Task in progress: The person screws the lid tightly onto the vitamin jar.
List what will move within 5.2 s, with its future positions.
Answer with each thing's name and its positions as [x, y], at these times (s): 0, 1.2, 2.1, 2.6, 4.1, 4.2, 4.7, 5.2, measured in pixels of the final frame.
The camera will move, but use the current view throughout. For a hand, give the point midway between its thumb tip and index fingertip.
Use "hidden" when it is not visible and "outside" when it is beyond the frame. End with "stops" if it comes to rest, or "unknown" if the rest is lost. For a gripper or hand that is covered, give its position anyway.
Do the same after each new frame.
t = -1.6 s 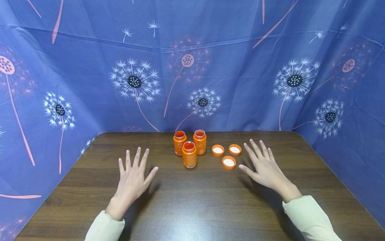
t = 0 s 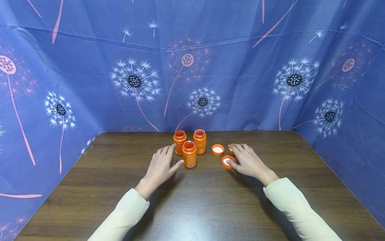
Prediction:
orange vitamin jar: [189, 155] [190, 155] [190, 155] [190, 156] [192, 161] stops
orange jar lid: [229, 162] [228, 161] [228, 161] [228, 159] [220, 152] [219, 152] [214, 151] [209, 151]
left hand: [182, 153] [191, 154] [191, 154] [192, 155] [193, 162] stops
right hand: [233, 155] [232, 164] [231, 163] [231, 160] [222, 152] [221, 152] [217, 153] [211, 152]

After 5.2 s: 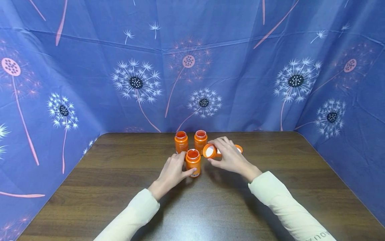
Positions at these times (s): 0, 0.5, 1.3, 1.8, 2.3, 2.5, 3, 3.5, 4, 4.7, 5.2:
orange jar lid: [210, 151] [206, 151] [203, 149] [200, 149] [197, 149] [197, 149] [194, 152] stops
right hand: [212, 153] [208, 152] [205, 151] [205, 150] [201, 152] [200, 152] [197, 154] [196, 155] stops

